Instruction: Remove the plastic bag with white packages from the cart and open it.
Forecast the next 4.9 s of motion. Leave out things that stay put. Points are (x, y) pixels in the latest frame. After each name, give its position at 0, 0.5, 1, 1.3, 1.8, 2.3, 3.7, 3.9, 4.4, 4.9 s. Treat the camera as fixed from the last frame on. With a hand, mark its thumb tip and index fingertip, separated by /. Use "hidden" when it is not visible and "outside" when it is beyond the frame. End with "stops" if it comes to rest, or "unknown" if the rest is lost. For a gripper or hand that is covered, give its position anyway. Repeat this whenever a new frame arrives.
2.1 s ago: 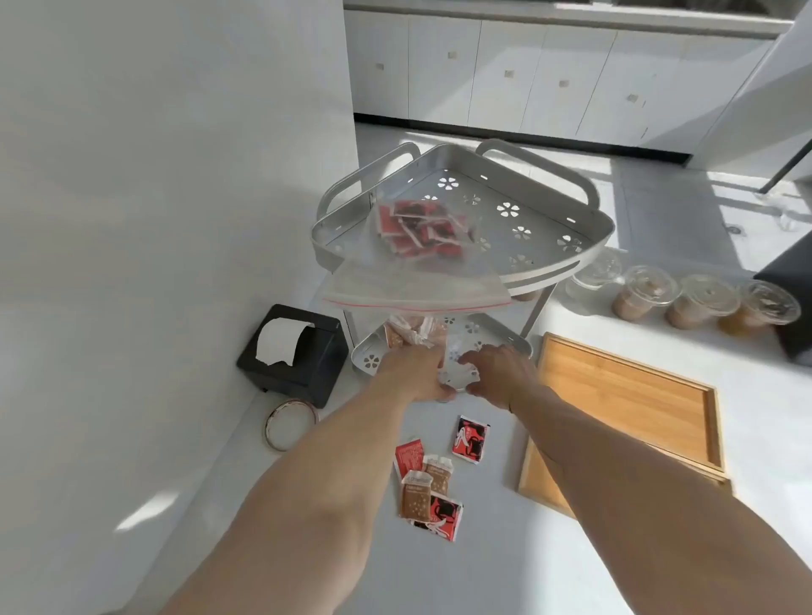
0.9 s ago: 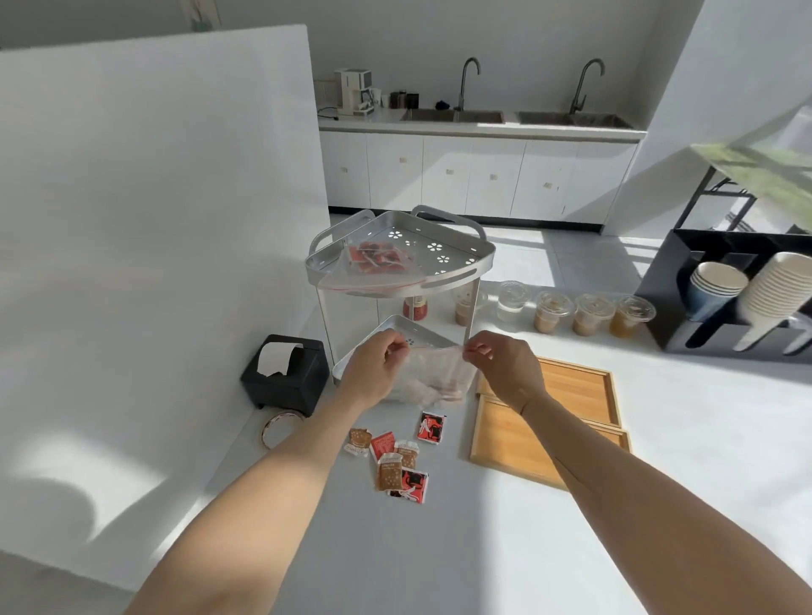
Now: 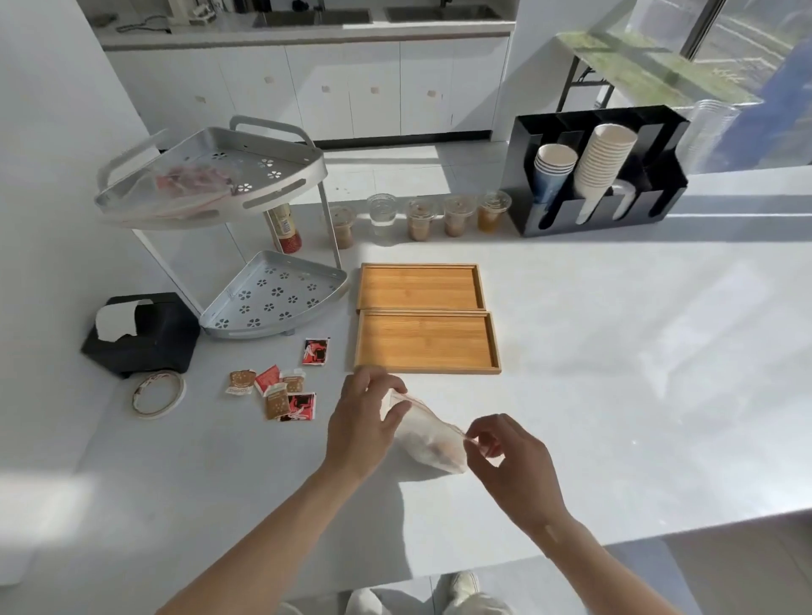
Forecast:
clear zip bag for white packages: (429, 435) (418, 448) (419, 457) (419, 460) (413, 458) (407, 456) (417, 430) (418, 423) (413, 426) (399, 399)
bunch of white and brown packages: (434, 448) hidden hidden hidden (417, 481) (408, 474) (419, 451) (417, 435) (402, 443) (389, 406)
left hand: (405, 399)/(397, 399) (411, 434)/(416, 446) (426, 426)/(418, 444) (428, 424)/(419, 440) (412, 422)/(407, 426) (416, 426)/(400, 422) (405, 408)/(392, 421) (378, 406)/(363, 420) (406, 399)/(395, 416) (352, 419)/(352, 416)
right hand: (469, 449)/(469, 442) (422, 480)/(433, 468) (417, 449)/(418, 432) (424, 441)/(421, 434) (417, 431)/(408, 428) (409, 411)/(405, 426) (433, 412)/(449, 416) (476, 397)/(485, 402) (423, 362)/(440, 397) (405, 362)/(408, 380)

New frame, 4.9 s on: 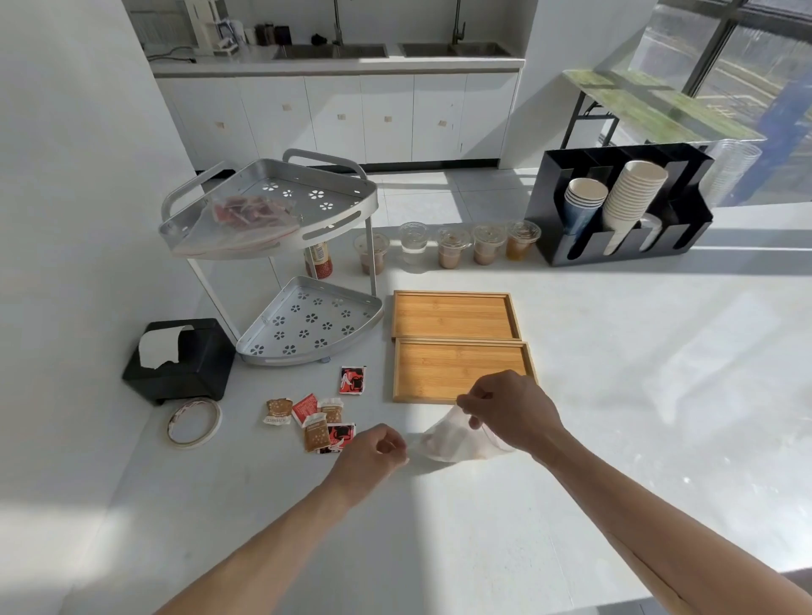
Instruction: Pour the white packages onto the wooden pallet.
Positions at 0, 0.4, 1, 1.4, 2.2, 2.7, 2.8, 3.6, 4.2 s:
clear zip bag for white packages: (462, 436) (481, 389) (484, 338) (479, 328) (493, 306) (500, 295) (499, 290) (501, 284) (415, 384)
bunch of white and brown packages: (452, 444) (451, 410) (421, 369) (422, 362) (443, 354) (458, 352) (456, 353) (463, 361) (459, 360)
left hand: (406, 455)/(406, 452) (421, 424)/(420, 409) (409, 355)/(405, 353) (412, 322)/(417, 321) (452, 285)/(466, 281) (453, 273)/(466, 268) (455, 266)/(468, 262) (428, 265)/(439, 257) (345, 357)/(349, 364)
right hand: (467, 398)/(470, 416) (484, 348)/(492, 362) (508, 340)/(509, 346) (494, 349)/(495, 353) (487, 348)/(487, 352) (488, 338)/(488, 343) (486, 335)/(484, 340) (495, 324)/(496, 323) (457, 361)/(454, 363)

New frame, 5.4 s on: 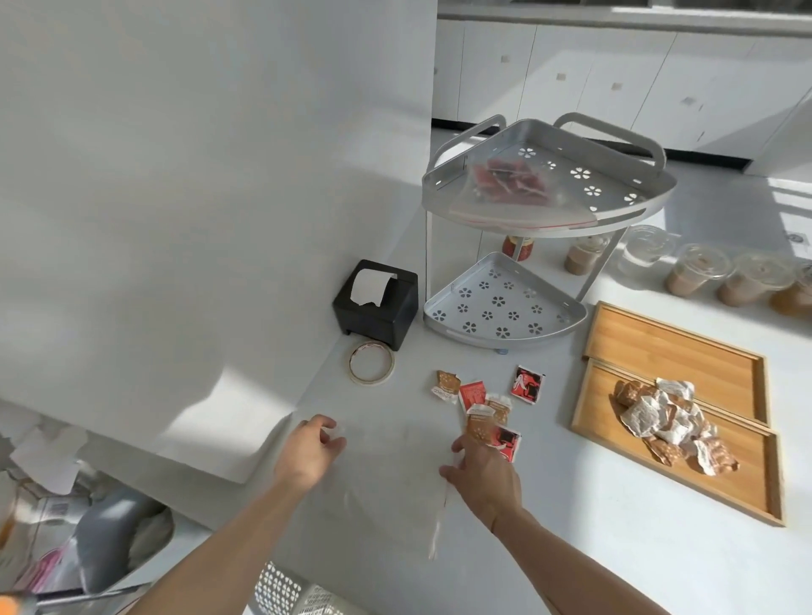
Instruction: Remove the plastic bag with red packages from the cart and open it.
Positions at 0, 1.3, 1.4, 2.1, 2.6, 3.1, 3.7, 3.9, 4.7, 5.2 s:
clear zip bag for white packages: (381, 482) hidden hidden (462, 505) stops
clear zip bag for red packages: (510, 195) (525, 176) (537, 158) (697, 361) (688, 538) (676, 542) (675, 566) (668, 564) (664, 548) (671, 524)
bunch of red packages: (510, 181) (511, 189) (522, 189) (659, 401) (659, 546) (660, 552) (657, 582) (644, 576) (644, 538) (644, 518)
left hand: (343, 439)/(336, 429) (479, 133)/(481, 135) (492, 102)/(491, 105) (664, 313)/(670, 311) (653, 481)/(664, 480) (720, 497)/(693, 518) (713, 530)/(701, 544) (718, 532)/(701, 545) (695, 520)/(688, 535) (641, 475)/(634, 484)
right hand: (444, 463)/(453, 447) (617, 150)/(609, 151) (641, 117)/(631, 117) outside (787, 578)/(798, 586) (719, 587)/(746, 596) (703, 549)/(696, 530) (701, 549)/(695, 534) (706, 531)/(715, 553) (780, 538)/outside

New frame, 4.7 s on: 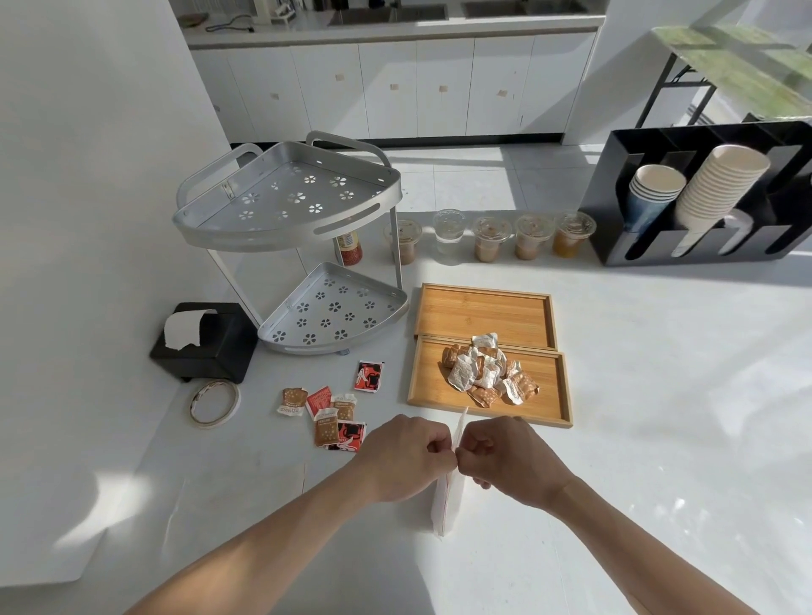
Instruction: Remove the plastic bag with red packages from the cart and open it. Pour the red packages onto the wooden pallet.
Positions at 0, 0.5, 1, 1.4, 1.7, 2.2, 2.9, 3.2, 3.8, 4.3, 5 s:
clear zip bag for red packages: (449, 482) (454, 460) (469, 453) (464, 469) (467, 456) (483, 397) (473, 305) (468, 292) (472, 277) (497, 266) (468, 263)
bunch of red packages: (449, 478) (449, 462) (455, 466) (455, 488) (457, 454) (463, 412) (424, 322) (425, 302) (462, 299) (507, 304) (500, 310)
left hand: (451, 451)/(444, 466) (413, 429)/(401, 439) (447, 429)/(434, 446) (458, 448)/(452, 471) (387, 460)/(389, 469) (439, 438)/(441, 420) (410, 306)/(409, 309) (415, 276)/(414, 278) (446, 240)/(449, 241) (469, 226)/(474, 227) (434, 214)/(439, 216)
right hand: (464, 457)/(473, 472) (517, 441)/(535, 449) (493, 405)/(509, 416) (476, 395)/(478, 421) (476, 403)/(468, 425) (506, 353)/(499, 364) (532, 273)/(527, 285) (517, 271)/(515, 279) (512, 292)/(511, 300) (534, 286)/(537, 291) (498, 289)/(502, 293)

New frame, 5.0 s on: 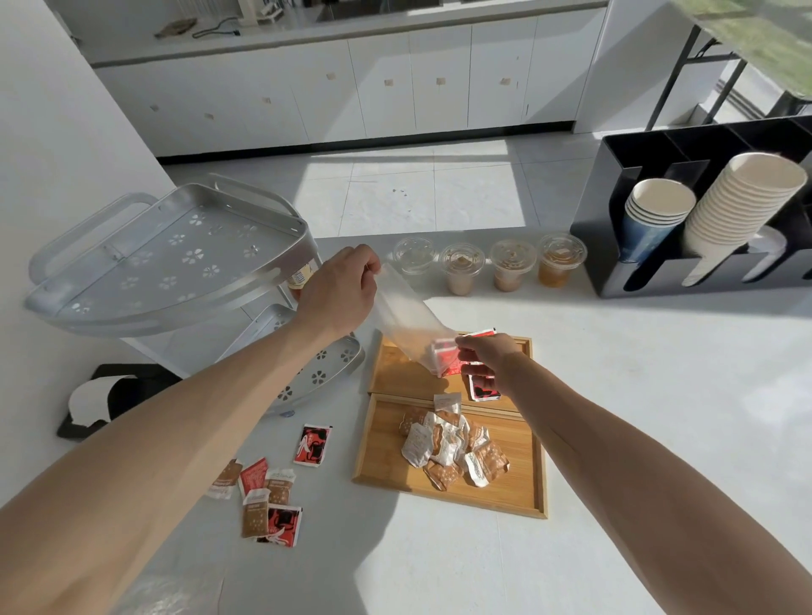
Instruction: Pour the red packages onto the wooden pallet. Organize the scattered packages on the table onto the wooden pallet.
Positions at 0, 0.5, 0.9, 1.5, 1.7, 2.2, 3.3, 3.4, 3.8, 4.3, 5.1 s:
clear zip bag for red packages: (414, 320) (355, 373) (183, 529) (80, 603) (103, 583) (118, 574) (133, 565) stops
brown and white packet: (225, 478) (225, 478) (225, 478) (225, 478) (225, 478) (225, 478) (230, 473) (231, 473) (227, 464) (249, 507) (252, 522)
brown and white packet: (255, 514) (255, 514) (255, 514) (255, 514) (255, 514) (255, 514) (255, 514) (255, 514) (255, 514) (260, 520) (260, 530)
brown and white packet: (279, 486) (279, 486) hidden hidden hidden hidden (273, 485) (274, 485) (281, 488) (308, 508) (367, 564)
left hand: (363, 266)/(372, 266) (293, 349)/(297, 343) (123, 483)/(127, 486) (34, 555)/(35, 559) (59, 552)/(61, 547) (79, 547)/(84, 534) (224, 466)/(219, 454) (224, 468)/(220, 456) (222, 467)/(224, 456) (245, 513)/(261, 474) (244, 522)/(257, 500)
right hand: (457, 345)/(461, 351) (436, 374)/(440, 357) (291, 457)/(298, 461) (181, 555)/(185, 499) (201, 536)/(207, 494) (203, 519)/(217, 484) (272, 489)/(282, 455) (269, 492)/(284, 459) (277, 479)/(295, 466) (306, 506)/(317, 488) (364, 558)/(373, 547)

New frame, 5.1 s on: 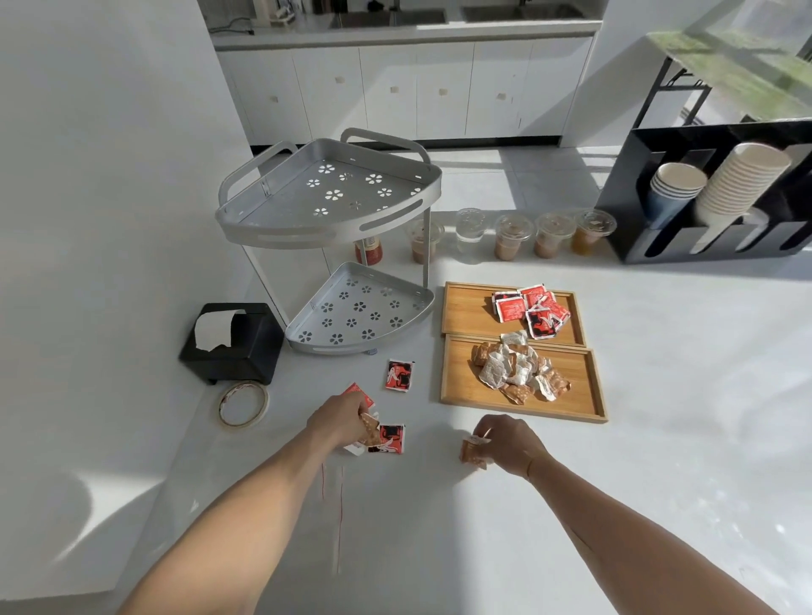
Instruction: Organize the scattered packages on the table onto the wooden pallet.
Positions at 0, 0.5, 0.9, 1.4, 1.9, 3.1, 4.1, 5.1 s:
brown and white packet: (365, 429) (441, 381) (476, 367) (483, 369) (475, 365) stops
brown and white packet: (369, 437) (438, 394) (472, 379) (476, 380) (469, 376) stops
brown and white packet: (475, 450) (561, 406) (578, 380) (564, 375) stops
red and black packet: (398, 375) (398, 375) (398, 375) (398, 375) (398, 375) (399, 376) (418, 402) (451, 434)
red and black packet: (390, 439) (390, 439) (390, 439) (390, 439) (390, 439) (392, 438) (362, 414) (358, 411)
left hand: (358, 428)/(363, 414) (450, 387)/(447, 368) (476, 372)/(475, 352) (480, 365)/(470, 355) (468, 377)/(449, 366) (391, 438)/(383, 411) (353, 414)/(363, 401) (343, 399)/(355, 391)
right hand: (469, 449)/(474, 441) (560, 403)/(561, 397) (578, 374)/(573, 370) (567, 369)/(567, 364) (561, 367)/(561, 356) (414, 386)/(391, 361) (429, 397)/(411, 393) (463, 429)/(454, 415)

